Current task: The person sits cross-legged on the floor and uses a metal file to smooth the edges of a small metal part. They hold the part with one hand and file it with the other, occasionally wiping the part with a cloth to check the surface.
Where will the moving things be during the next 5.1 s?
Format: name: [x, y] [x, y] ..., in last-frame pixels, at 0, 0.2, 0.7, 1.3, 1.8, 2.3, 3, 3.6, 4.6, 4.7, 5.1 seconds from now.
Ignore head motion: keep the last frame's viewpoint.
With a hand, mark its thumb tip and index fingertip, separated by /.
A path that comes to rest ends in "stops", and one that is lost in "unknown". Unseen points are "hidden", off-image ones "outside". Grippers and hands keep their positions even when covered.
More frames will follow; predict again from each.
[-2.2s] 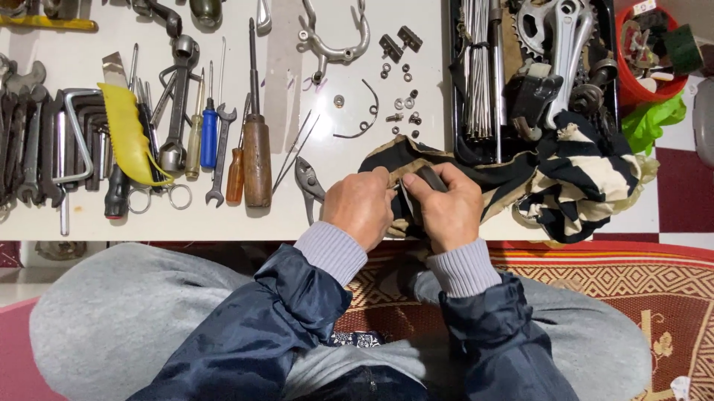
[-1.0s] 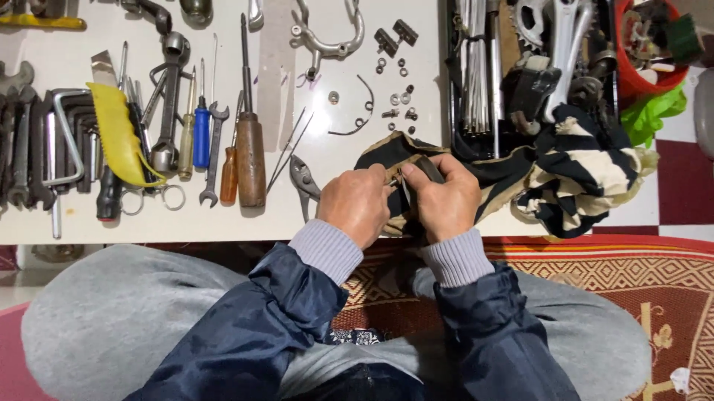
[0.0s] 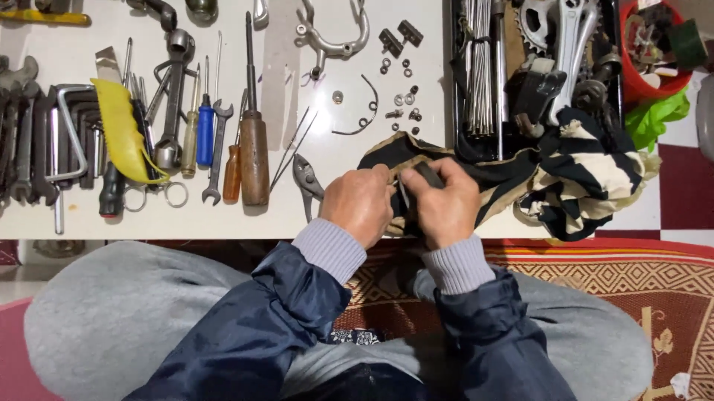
right hand: [407, 173]/[420, 172] [416, 167]/[426, 168] [412, 164]/[423, 164] [409, 167]/[421, 166] [420, 162]/[432, 161] [412, 167]/[423, 162] [414, 171]/[422, 169] [415, 172]/[423, 167] [406, 172]/[414, 166] [404, 174]/[412, 168] [420, 164]/[430, 159]

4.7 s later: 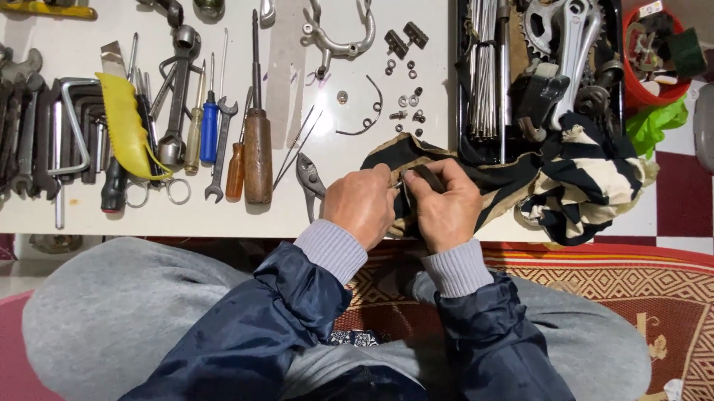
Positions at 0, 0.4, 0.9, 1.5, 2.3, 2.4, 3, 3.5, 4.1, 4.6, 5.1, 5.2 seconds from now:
dark flat metal file: [422, 180] [438, 174] [428, 180] [427, 181] [431, 176] [435, 176] [425, 181] [434, 177] [438, 176] [427, 180] stops
right hand: [409, 176]/[418, 170] [426, 167]/[436, 162] [417, 174]/[426, 173] [416, 176]/[426, 177] [420, 169]/[431, 171] [422, 172]/[435, 172] [414, 175]/[426, 176] [425, 169]/[436, 172] [428, 168]/[440, 170] [417, 172]/[427, 173] [413, 178]/[424, 176] [412, 178]/[422, 177]

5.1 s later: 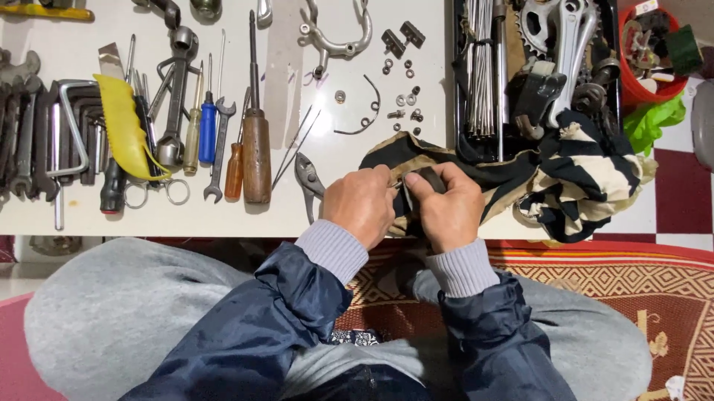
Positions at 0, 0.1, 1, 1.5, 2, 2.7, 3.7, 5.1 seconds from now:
right hand: [410, 176]/[421, 175] [409, 177]/[418, 175] [412, 177]/[420, 174] [419, 172]/[428, 172] [418, 179]/[425, 181] [426, 172]/[436, 171] [413, 181]/[423, 181] [413, 180]/[423, 180]

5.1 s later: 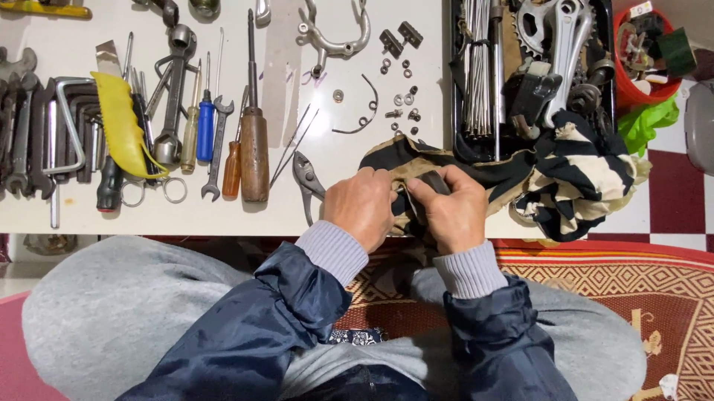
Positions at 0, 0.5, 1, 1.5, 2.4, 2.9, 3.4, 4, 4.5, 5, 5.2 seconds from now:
dark flat metal file: [426, 187] [421, 180] [424, 175] [427, 178] [421, 173] [426, 179] [426, 185] [420, 175] [429, 180] [422, 180] [424, 187]

